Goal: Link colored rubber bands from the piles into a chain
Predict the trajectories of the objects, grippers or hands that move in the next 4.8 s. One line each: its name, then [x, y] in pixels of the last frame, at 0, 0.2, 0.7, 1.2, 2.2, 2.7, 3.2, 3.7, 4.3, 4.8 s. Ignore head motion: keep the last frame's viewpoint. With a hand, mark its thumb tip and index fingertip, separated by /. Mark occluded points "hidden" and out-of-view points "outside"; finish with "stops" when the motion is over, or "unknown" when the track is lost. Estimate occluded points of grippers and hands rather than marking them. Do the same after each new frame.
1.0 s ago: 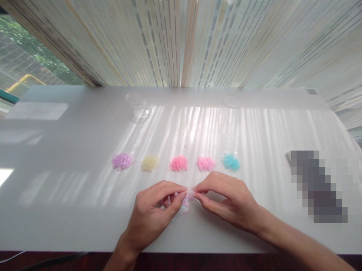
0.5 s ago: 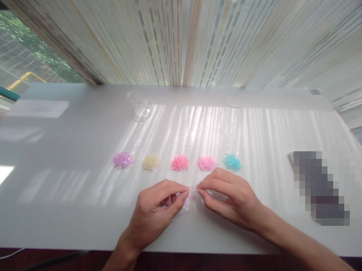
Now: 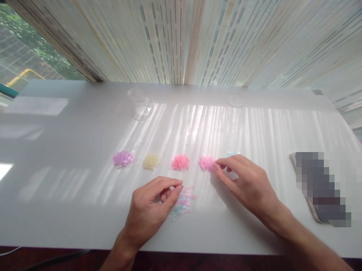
yellow rubber band: hidden hidden [193, 196] [159, 171] hidden hidden hidden hidden hidden hidden
left hand: [177, 186]/[182, 186] [177, 186]/[181, 186] [188, 198]/[190, 196] [156, 176]/[156, 175] [164, 195]/[168, 187] [165, 200]/[172, 199] [181, 203]/[188, 203] [178, 200]/[184, 200] [183, 199]/[190, 193] [185, 197]/[190, 193]
right hand: [219, 166]/[217, 168] [219, 168]/[217, 170] [202, 199]/[194, 196] [203, 196]/[197, 196] [202, 198]/[195, 197] [198, 200]/[192, 199] [193, 205]/[187, 198] [198, 195]/[193, 196] stops

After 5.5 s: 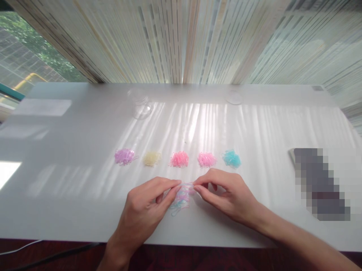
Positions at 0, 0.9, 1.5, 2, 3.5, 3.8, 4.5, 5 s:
pink rubber band: [191, 185] [202, 176] [212, 157] hidden hidden hidden hidden hidden
purple rubber band: hidden hidden hidden [211, 161] [116, 150] hidden hidden hidden
blue rubber band: hidden hidden hidden hidden [152, 190] [152, 190] [179, 187] [237, 161]
left hand: [176, 188]/[181, 185] [171, 188]/[176, 186] [166, 188]/[170, 187] [166, 187]/[170, 186] [144, 194]/[149, 192] [144, 195]/[149, 192] [172, 191]/[176, 188] [166, 189]/[170, 191]
right hand: [198, 186]/[194, 189] [210, 171]/[208, 177] [219, 162]/[216, 160] [217, 163]/[213, 163] [121, 148]/[117, 152] [134, 147]/[133, 150] [187, 187]/[181, 189] [243, 164]/[240, 165]

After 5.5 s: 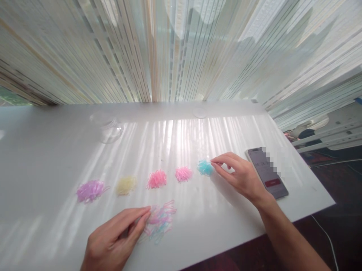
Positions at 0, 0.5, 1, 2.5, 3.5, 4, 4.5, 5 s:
pink rubber band: hidden hidden hidden [157, 214] [179, 186] [185, 178] hidden hidden
left hand: [147, 217]/[149, 217] [152, 219]/[155, 218] [154, 220]/[160, 217] [147, 219]/[151, 218] [133, 217]/[135, 215] [134, 218]/[137, 217] [140, 217]/[142, 216] [144, 226]/[147, 222]
right hand: [215, 165]/[212, 166] [215, 169]/[210, 168] [162, 221]/[156, 217] [165, 216]/[161, 211] [183, 187]/[181, 190] [189, 179]/[189, 182] [182, 194]/[179, 194] [154, 223]/[149, 224]

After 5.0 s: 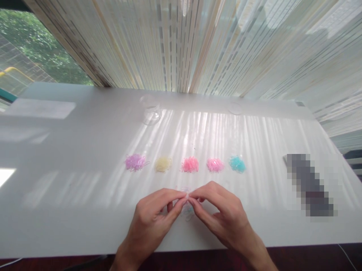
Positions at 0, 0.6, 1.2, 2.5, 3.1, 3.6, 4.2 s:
purple rubber band: [187, 196] [187, 189] [188, 184] [133, 156] hidden hidden hidden
yellow rubber band: hidden hidden hidden hidden [171, 198] [178, 192] [169, 163]
left hand: [183, 201]/[187, 198] [168, 197]/[171, 198] [169, 198]/[172, 198] [160, 201]/[163, 201] [165, 203]/[167, 201] [168, 199]/[171, 197] [165, 196]/[168, 194]
right hand: [193, 200]/[189, 200] [194, 192]/[191, 194] [194, 187]/[190, 186] [142, 155]/[134, 155] [174, 204]/[175, 203] [184, 191]/[184, 196] [175, 164]/[172, 168]

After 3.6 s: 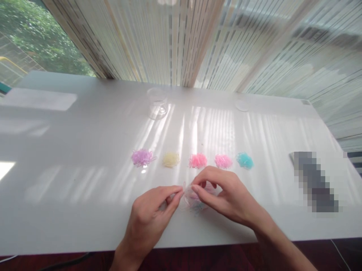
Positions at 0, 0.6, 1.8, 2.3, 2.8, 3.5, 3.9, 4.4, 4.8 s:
yellow rubber band: [189, 187] [177, 158] hidden hidden hidden hidden hidden hidden hidden
pink rubber band: hidden hidden [204, 201] [211, 200] [212, 199] [210, 192] [233, 163] [229, 164] hidden
left hand: [179, 194]/[182, 193] [175, 192]/[178, 190] [197, 206]/[199, 204] [206, 210]/[210, 206] [203, 202]/[207, 203] [200, 196]/[205, 196] [192, 190]/[196, 190] [190, 188]/[192, 188] [194, 189]/[198, 187]
right hand: [196, 187]/[196, 192] [184, 159]/[181, 164] [210, 205]/[207, 209] [216, 200]/[212, 204] [218, 201]/[218, 205] [216, 195]/[215, 198] [237, 164]/[233, 166] [232, 166]/[228, 169] [210, 185]/[206, 188]

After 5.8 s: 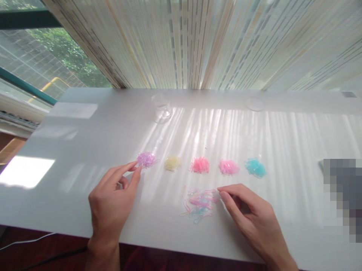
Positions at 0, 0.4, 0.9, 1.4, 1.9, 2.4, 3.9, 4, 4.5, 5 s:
left hand: [137, 169]/[137, 165] [188, 201]/[192, 194] [192, 198]/[198, 197] [193, 199]/[197, 202] [183, 205]/[186, 193] [187, 205]/[192, 203] [193, 203]/[199, 203] [193, 203]/[200, 203] [197, 205]/[201, 204] [196, 204]/[201, 203]
right hand: [223, 194]/[219, 196] [220, 200]/[211, 195] [212, 205]/[203, 192] [205, 207]/[197, 195] [204, 202]/[199, 201] [212, 211]/[206, 201] [210, 208]/[207, 205] [211, 211]/[208, 205] [210, 206]/[205, 206] [209, 205]/[206, 206]

